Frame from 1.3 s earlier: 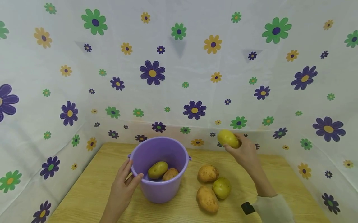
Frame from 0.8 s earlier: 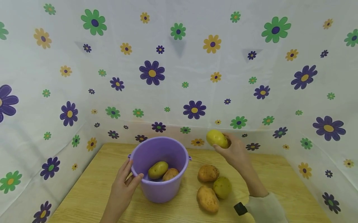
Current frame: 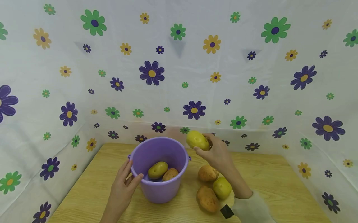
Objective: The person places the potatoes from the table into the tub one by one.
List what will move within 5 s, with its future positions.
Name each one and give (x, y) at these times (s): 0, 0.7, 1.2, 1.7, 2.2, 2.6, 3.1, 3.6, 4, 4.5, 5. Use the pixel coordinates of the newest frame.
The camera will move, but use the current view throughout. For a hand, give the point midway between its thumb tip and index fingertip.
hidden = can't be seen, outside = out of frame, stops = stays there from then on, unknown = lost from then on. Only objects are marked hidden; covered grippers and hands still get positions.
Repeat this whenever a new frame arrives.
small yellow-green potato: (198, 141) (177, 149) (161, 157) (153, 161) (155, 181) stops
right hand: (199, 141) (179, 148) (163, 156) (156, 161) (156, 163) (158, 160) (166, 156) (174, 152) (181, 150) (193, 149) (209, 150)

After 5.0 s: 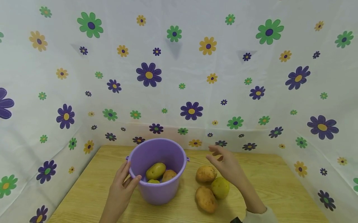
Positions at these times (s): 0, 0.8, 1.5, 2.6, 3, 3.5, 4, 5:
right hand: (207, 151) (231, 155) (231, 165) (222, 179) (221, 181) (222, 184) (220, 186) (219, 185)

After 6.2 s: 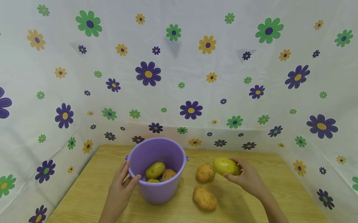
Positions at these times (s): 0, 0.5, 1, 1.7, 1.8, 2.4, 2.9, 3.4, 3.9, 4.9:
large yellow-green potato: (226, 167) (228, 159) (228, 157) (211, 153) (209, 153) (182, 153) (163, 157) (151, 163) (148, 174) (148, 174)
right hand: (226, 165) (227, 158) (226, 155) (211, 153) (208, 153) (182, 153) (165, 157) (154, 161) (152, 161) (165, 156)

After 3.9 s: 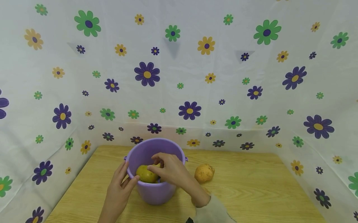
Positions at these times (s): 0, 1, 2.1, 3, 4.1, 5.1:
right hand: (151, 162) (164, 156) (189, 151) (211, 153) (216, 160) (209, 166)

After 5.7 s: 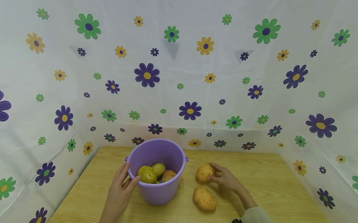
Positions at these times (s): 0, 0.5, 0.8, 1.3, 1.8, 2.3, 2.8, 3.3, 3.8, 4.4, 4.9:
knobbly brown potato: (205, 173) (204, 174) (204, 173) (205, 173) (207, 172) (211, 170) (215, 166) (216, 159) (216, 148) (216, 143) (205, 143)
right hand: (208, 169) (209, 170) (208, 171) (208, 171) (209, 170) (213, 168) (217, 164) (218, 157) (219, 147) (219, 142) (208, 143)

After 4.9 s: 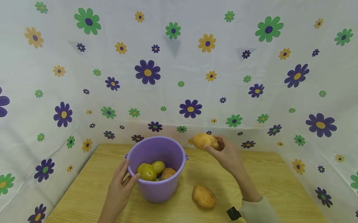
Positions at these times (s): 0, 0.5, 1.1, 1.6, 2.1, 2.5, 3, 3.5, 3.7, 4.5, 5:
knobbly brown potato: (205, 142) (188, 143) (169, 146) (165, 149) (163, 160) stops
right hand: (208, 141) (191, 142) (173, 144) (170, 145) (172, 147) (173, 147) (182, 145) (196, 147) (202, 148) (221, 152) (228, 154)

